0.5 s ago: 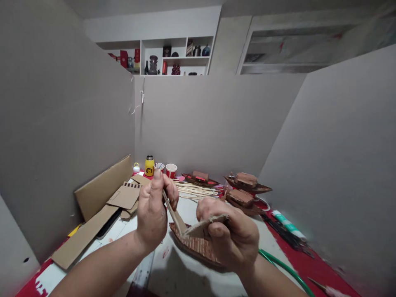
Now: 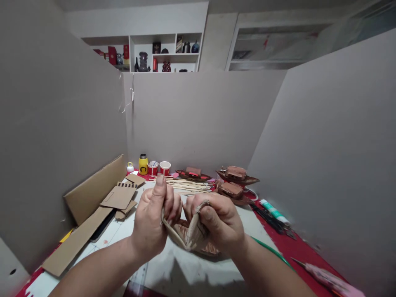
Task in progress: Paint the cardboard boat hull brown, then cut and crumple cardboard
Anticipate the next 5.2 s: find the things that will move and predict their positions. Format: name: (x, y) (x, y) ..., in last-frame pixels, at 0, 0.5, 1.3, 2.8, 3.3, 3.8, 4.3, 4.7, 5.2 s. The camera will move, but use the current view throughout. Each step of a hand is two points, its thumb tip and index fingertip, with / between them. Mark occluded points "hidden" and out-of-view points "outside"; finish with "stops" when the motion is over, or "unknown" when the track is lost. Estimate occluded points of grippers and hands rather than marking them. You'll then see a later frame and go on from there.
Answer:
crumpled brown cardboard sheet with printed back: (187, 234) (207, 196) (188, 180) (160, 150) (170, 163) (165, 162) (165, 163) (176, 169) (176, 169)
scissors with green and orange handles: (269, 249) (269, 249) (269, 249) (247, 235) (246, 236) (249, 244) (220, 240) (223, 244) (234, 245)
left hand: (165, 171)/(165, 216) (153, 154)/(168, 158) (175, 175)/(176, 172) (174, 169)/(167, 160) (174, 173)/(170, 162) (169, 169)/(165, 158) (166, 170)/(163, 160) (177, 179)/(177, 171) (187, 191)/(182, 175)
right hand: (201, 212)/(197, 228) (211, 217)/(214, 210) (209, 165)/(202, 154) (258, 259)/(260, 250) (258, 252)/(264, 250) (234, 255)/(246, 252) (213, 253)/(219, 248) (212, 251)/(215, 245) (222, 254)/(227, 253)

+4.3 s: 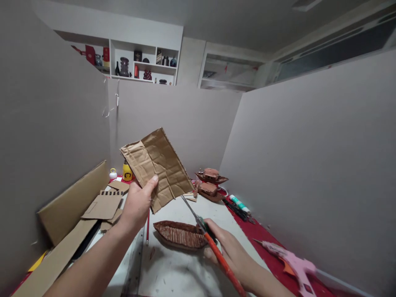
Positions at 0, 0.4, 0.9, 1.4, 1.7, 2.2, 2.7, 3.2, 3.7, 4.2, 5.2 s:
crumpled brown cardboard sheet with printed back: (157, 168) (168, 174) (168, 174) (169, 176) (170, 178) (168, 174) (170, 174) (173, 175) (171, 176) (179, 182) (179, 192)
scissors with green and orange handles: (207, 233) (210, 237) (219, 236) (219, 234) (220, 235) (224, 234) (221, 237) (220, 240) (220, 237) (225, 240) (227, 244)
left hand: (160, 174)/(155, 165) (171, 182)/(168, 175) (180, 193)/(172, 179) (185, 194)/(175, 179) (186, 197)/(178, 183) (182, 194)/(175, 180) (183, 195)/(175, 181) (185, 197)/(177, 182) (183, 196)/(173, 180) (192, 207)/(183, 191) (189, 203)/(176, 189)
right hand: (202, 247)/(206, 242) (201, 245)/(203, 240) (210, 246)/(213, 244) (212, 246)/(211, 243) (214, 247)/(213, 244) (219, 243)/(212, 240) (211, 245)/(208, 239) (210, 250)/(209, 246) (210, 248)/(223, 255) (213, 247)/(217, 250) (217, 254)/(227, 261)

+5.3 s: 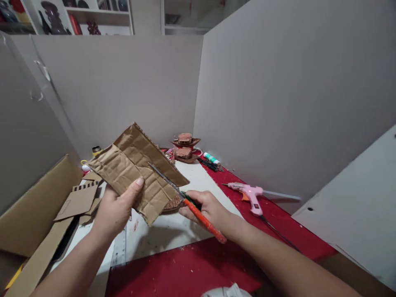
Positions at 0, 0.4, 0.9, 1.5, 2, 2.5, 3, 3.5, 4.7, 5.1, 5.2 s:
crumpled brown cardboard sheet with printed back: (137, 171) (150, 184) (151, 195) (146, 216) (120, 288) outside outside outside hidden hidden (168, 252)
scissors with green and orange handles: (186, 200) (193, 202) (188, 209) (177, 223) (147, 261) (125, 277) outside outside hidden hidden (180, 220)
narrow brown cardboard offcut strip: hidden hidden hidden hidden hidden hidden hidden hidden (13, 287) (47, 256) (50, 250)
left hand: (145, 182)/(139, 171) (155, 189)/(149, 177) (145, 182)/(141, 176) (142, 205)/(137, 197) (109, 262)/(108, 245) (97, 288)/(101, 271) outside/(86, 294) outside (67, 266)/(85, 261) (49, 278)/(45, 259) (40, 282)/(43, 265)
right hand: (176, 213)/(189, 215) (184, 218)/(190, 217) (184, 215)/(187, 215) (168, 231)/(171, 229) (149, 272)/(161, 261) (135, 283)/(145, 270) outside outside unknown

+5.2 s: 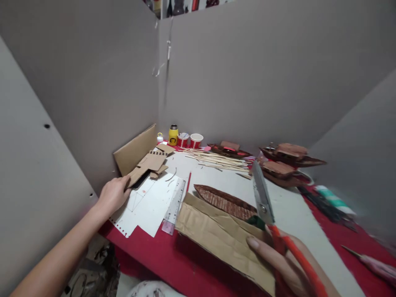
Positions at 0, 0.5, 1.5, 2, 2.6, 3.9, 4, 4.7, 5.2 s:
crumpled brown cardboard sheet with printed back: (224, 242) (224, 235) (240, 185) (245, 185) (255, 186) (236, 189) (237, 191) (250, 179) (233, 183)
scissors with green and orange handles: (272, 229) (293, 270) (300, 201) stops
left hand: (128, 189)/(129, 181) (200, 210)/(196, 208) (208, 191)/(237, 188) (226, 188)/(254, 187) (226, 168)/(222, 190) (238, 179)/(238, 185) (237, 181)/(237, 188) (224, 175)/(232, 166) (233, 171)/(238, 174)
right hand: (245, 240)/(258, 250) (252, 251)/(260, 250) (276, 197)/(288, 175) (263, 182)/(248, 174) (254, 185)/(245, 187) (254, 181)/(241, 189) (263, 175)/(251, 185) (280, 178)/(260, 179) (253, 211)/(254, 186)

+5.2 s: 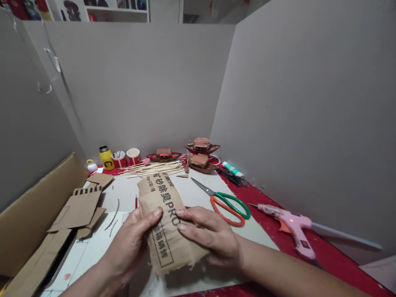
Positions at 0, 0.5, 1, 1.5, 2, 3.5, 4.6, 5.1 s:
crumpled brown cardboard sheet with printed back: (167, 221) (167, 215) (172, 234) (176, 245) (179, 253) (182, 236) (177, 249) (190, 264)
left hand: (162, 206)/(171, 201) (172, 216)/(175, 215) (167, 214)/(171, 209) (174, 220)/(177, 208) (172, 220)/(179, 210) (176, 236)/(175, 253) (180, 252)/(193, 249) (162, 236)/(177, 220)
right hand: (194, 250)/(183, 224) (178, 230)/(164, 219) (181, 214)/(168, 216) (180, 220)/(174, 217) (181, 223)/(171, 223) (184, 230)/(185, 235) (187, 254)/(180, 254) (181, 238)/(172, 246)

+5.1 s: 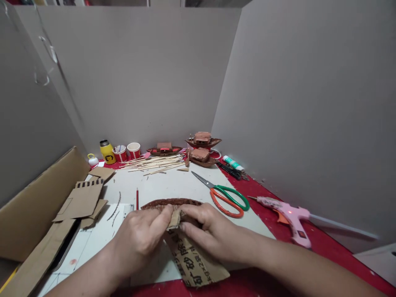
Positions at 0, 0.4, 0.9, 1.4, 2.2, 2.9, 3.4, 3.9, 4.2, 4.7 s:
crumpled brown cardboard sheet with printed back: (189, 252) (186, 250) (186, 253) (185, 247) (183, 240) (177, 219) (179, 254) (174, 250) (170, 261) (175, 239)
left hand: (163, 225)/(177, 211) (168, 216)/(168, 231) (174, 222)/(176, 234) (170, 221)/(177, 223) (169, 218)/(171, 229) (175, 233)/(172, 234) (166, 225)/(175, 229) (174, 222)/(166, 243) (178, 226)/(163, 241) (173, 225)/(167, 241)
right hand: (180, 228)/(172, 235) (180, 226)/(173, 226) (182, 223)/(175, 234) (182, 216)/(185, 230) (174, 223)/(178, 228) unknown

